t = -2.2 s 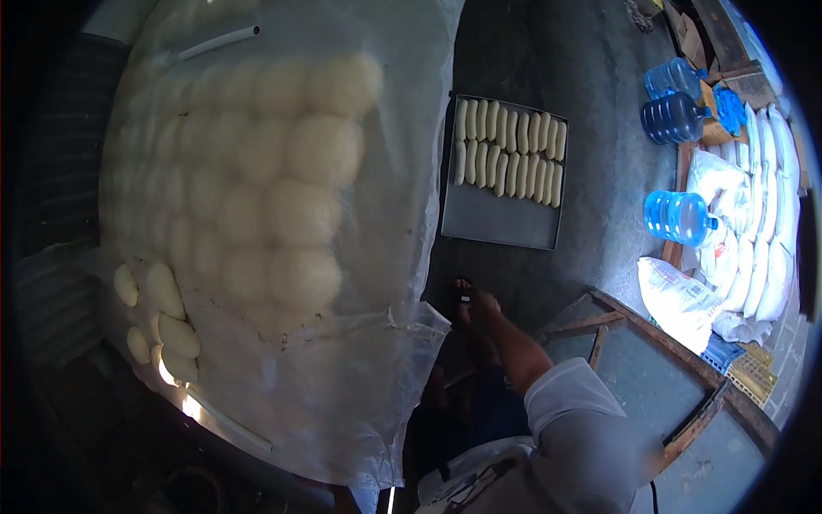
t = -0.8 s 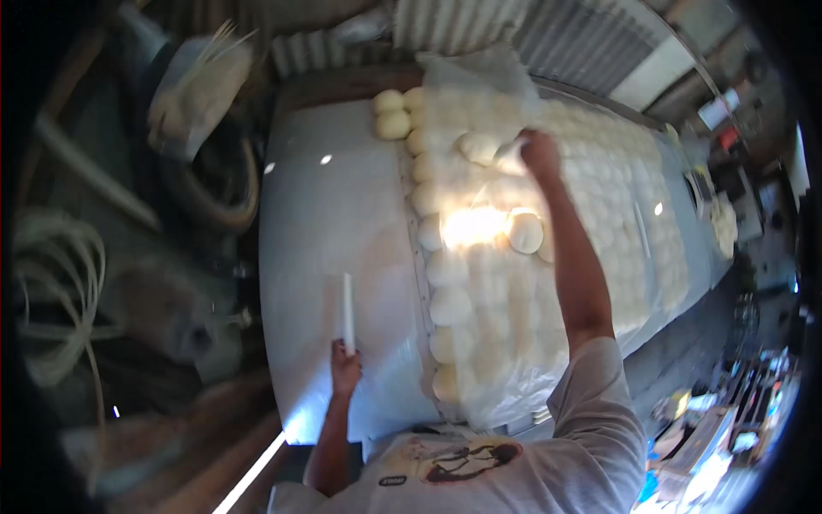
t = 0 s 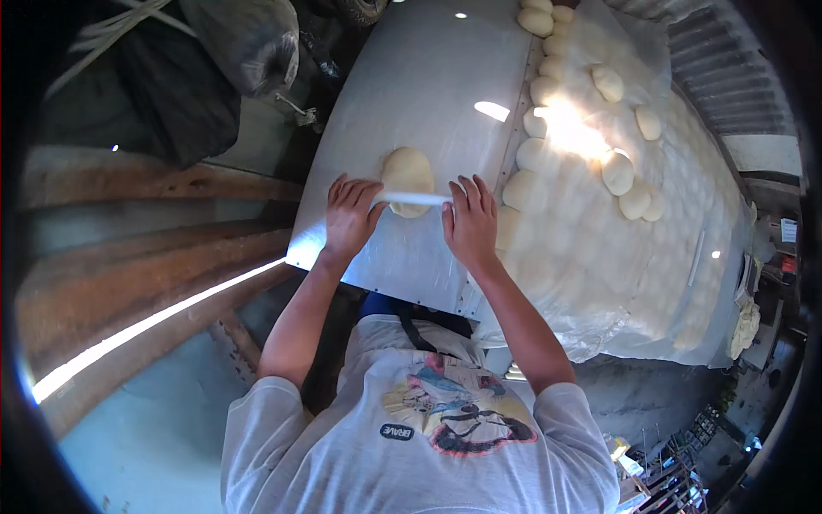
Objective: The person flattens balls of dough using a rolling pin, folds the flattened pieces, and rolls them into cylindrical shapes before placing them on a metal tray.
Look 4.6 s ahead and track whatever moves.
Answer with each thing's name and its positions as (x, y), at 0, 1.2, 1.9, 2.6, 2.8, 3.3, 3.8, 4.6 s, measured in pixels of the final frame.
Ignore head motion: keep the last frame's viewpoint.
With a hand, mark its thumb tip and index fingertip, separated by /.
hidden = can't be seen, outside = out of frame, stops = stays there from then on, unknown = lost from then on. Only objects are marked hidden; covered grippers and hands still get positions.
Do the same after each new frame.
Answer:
white rolling pin: (414, 198) (405, 170) (407, 264) (558, 184) stops
pale dough piece: (408, 181) (408, 152) (409, 180) (412, 186) (405, 192) (424, 117) (417, 152) (423, 160)
left hand: (373, 203)/(371, 185) (397, 158)/(378, 133) (386, 258)/(372, 224) (404, 123)/(397, 101) (401, 130)/(405, 120) (391, 63)/(395, 52) (384, 228)/(390, 210) (424, 254)/(421, 225)
right hand: (443, 207)/(450, 181) (424, 150)/(446, 121) (422, 270)/(438, 245) (429, 119)/(435, 104) (431, 128)/(433, 120) (492, 58)/(478, 52) (447, 231)/(442, 210) (434, 245)/(432, 226)

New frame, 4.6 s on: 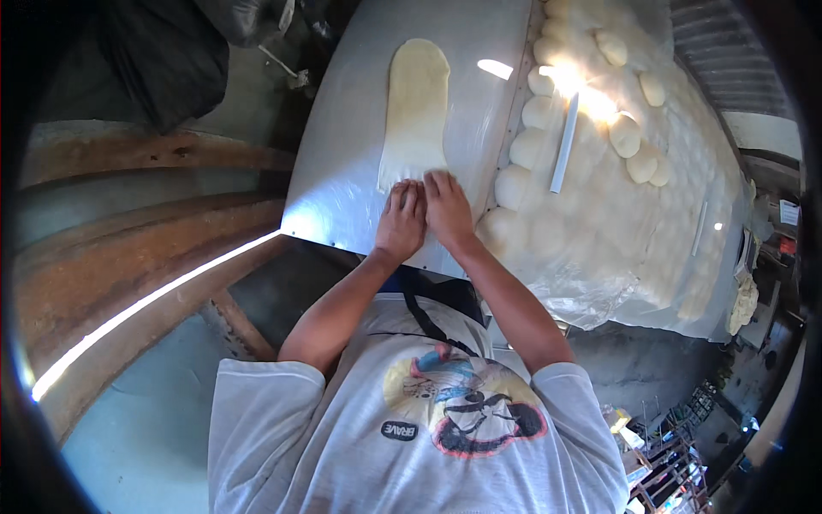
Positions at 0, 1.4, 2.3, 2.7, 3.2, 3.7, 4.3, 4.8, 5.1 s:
pale dough piece: (416, 118) (411, 153) (408, 167) (410, 171) (403, 190) (409, 136) (400, 143) (408, 142) (407, 183)
left hand: (422, 216)/(417, 185) (383, 84)/(389, 79) (408, 165)/(387, 110) (401, 167)/(387, 124) (384, 236)/(382, 202) (377, 130)/(385, 111) (426, 90)/(414, 51) (391, 88)/(370, 52) (382, 111)/(359, 80)
right hand: (432, 206)/(428, 186) (430, 81)/(426, 78) (415, 139)/(427, 105) (425, 152)/(435, 122) (431, 230)/(435, 202) (433, 127)/(428, 110) (407, 90)/(425, 58) (425, 82)/(452, 62) (437, 124)/(464, 102)

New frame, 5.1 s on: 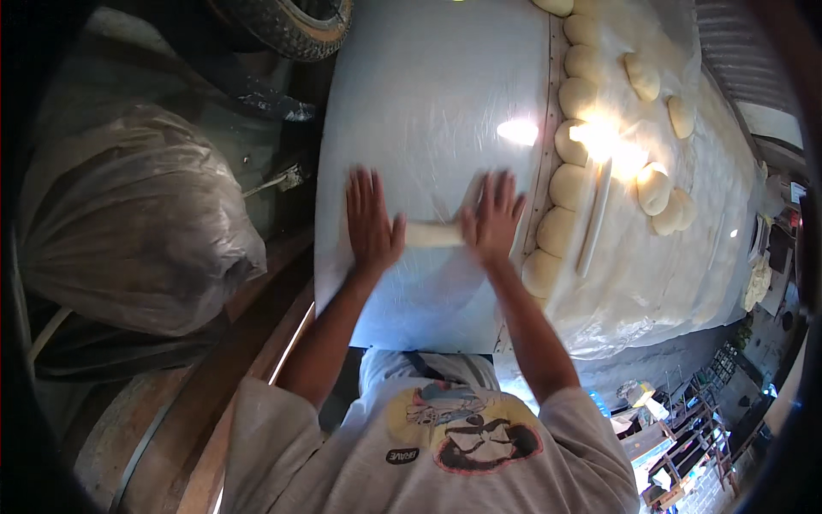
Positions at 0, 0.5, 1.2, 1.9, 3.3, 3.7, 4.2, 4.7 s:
white rolling pin: (596, 217) (596, 217) (596, 217) (541, 163) (391, 263) (430, 269) (421, 202) (429, 125)
pale dough piece: (432, 234) (408, 233) (416, 345) (527, 347) (527, 347) (527, 347) hidden hidden
pale dough piece: (652, 189) (652, 189) (652, 189) (652, 189) (520, 225) (428, 265) (424, 236) (427, 211)
left hand: (407, 205)/(372, 166) (355, 272)/(337, 247) (430, 249)/(428, 227) (495, 181)/(478, 166) (392, 282)/(380, 276) (395, 277)/(391, 263) (399, 199)/(380, 165) (397, 113)/(380, 126)
right hand: (466, 205)/(493, 173) (453, 270)/(475, 239) (486, 442)/(492, 424) (492, 374)/(490, 377) (503, 280)/(499, 265) (466, 268)/(471, 241) (463, 183)/(474, 153) (463, 77)/(483, 56)

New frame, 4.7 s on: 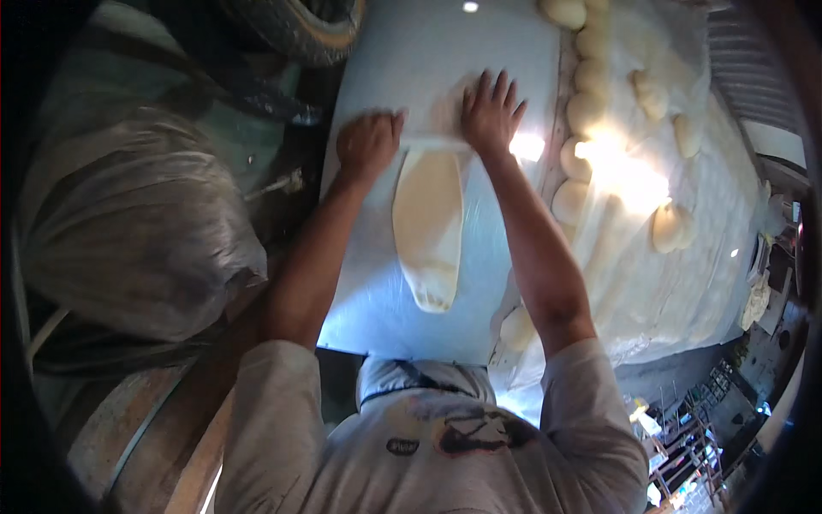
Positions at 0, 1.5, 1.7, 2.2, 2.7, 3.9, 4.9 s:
white rolling pin: (433, 141) (590, 239) stops
pale dough piece: (429, 226) (422, 256) (425, 256) (446, 312) (424, 200) (425, 211) (426, 228)
left hand: (402, 129)/(385, 141) (393, 213)/(379, 187) (407, 181)/(406, 160) (373, 273)/(383, 261) (396, 291)/(402, 274) (407, 326)/(402, 307) (388, 191)/(396, 177)
right hand: (468, 95)/(488, 74) (488, 211)/(501, 183) (433, 188)/(436, 173) (522, 258)/(503, 251) (464, 295)/(455, 277) (455, 315)/(442, 303) (454, 177)/(451, 167)

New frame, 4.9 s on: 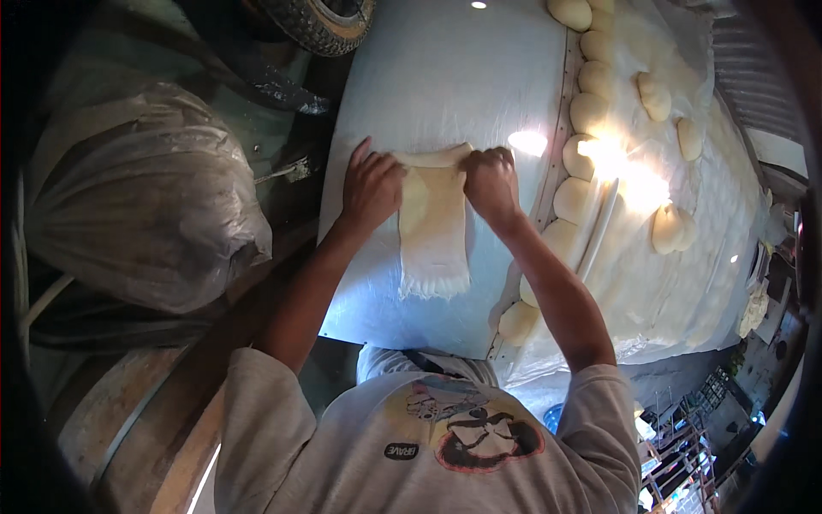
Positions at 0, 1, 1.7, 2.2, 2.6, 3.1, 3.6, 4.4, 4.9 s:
pale dough piece: (433, 218) (430, 232) (433, 264) (430, 207) (440, 215) (438, 189) (445, 176) (392, 222) (473, 391)
left hand: (397, 178)/(406, 164) (418, 308)/(411, 272) (409, 327)/(409, 305) (451, 192)/(436, 170) (465, 192)/(438, 138) (428, 167)/(401, 121) (416, 144)/(378, 109) (362, 283)/(348, 257) (525, 228)/(521, 207)
right hand: (465, 169)/(462, 158) (461, 289)/(462, 256) (462, 316)/(458, 294) (424, 177)/(423, 154) (432, 183)/(445, 140) (461, 139)/(491, 110) (493, 142)/(517, 119) (441, 290)/(420, 274) (518, 441)/(525, 430)

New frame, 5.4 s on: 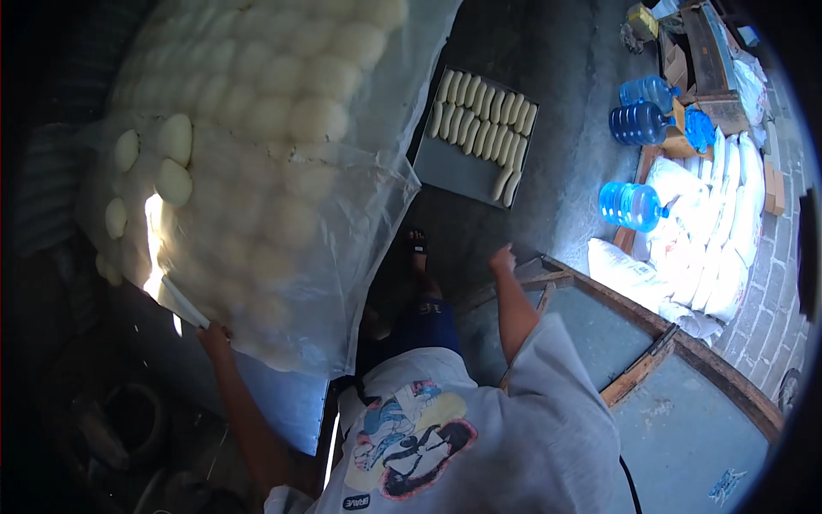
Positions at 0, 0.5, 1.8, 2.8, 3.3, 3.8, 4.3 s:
white rolling pin: (190, 306) (189, 296) (247, 397) (222, 373) (270, 398) (284, 384) (200, 285)
pale dough piece: (173, 182) (173, 182) (248, 393) (237, 372) (245, 376) stops
left hand: (215, 317)/(212, 316) (211, 287)/(221, 272) (261, 398)/(248, 397) (228, 372)/(233, 380) (287, 400)/(266, 399) (294, 419)/(275, 421) (217, 375)/(204, 378)
right hand: (491, 254)/(511, 243) (238, 209)/(230, 200) (250, 366)/(234, 357) (212, 348)/(192, 334) (281, 378)/(258, 357) (301, 359)/(289, 350) (203, 347)/(190, 339)

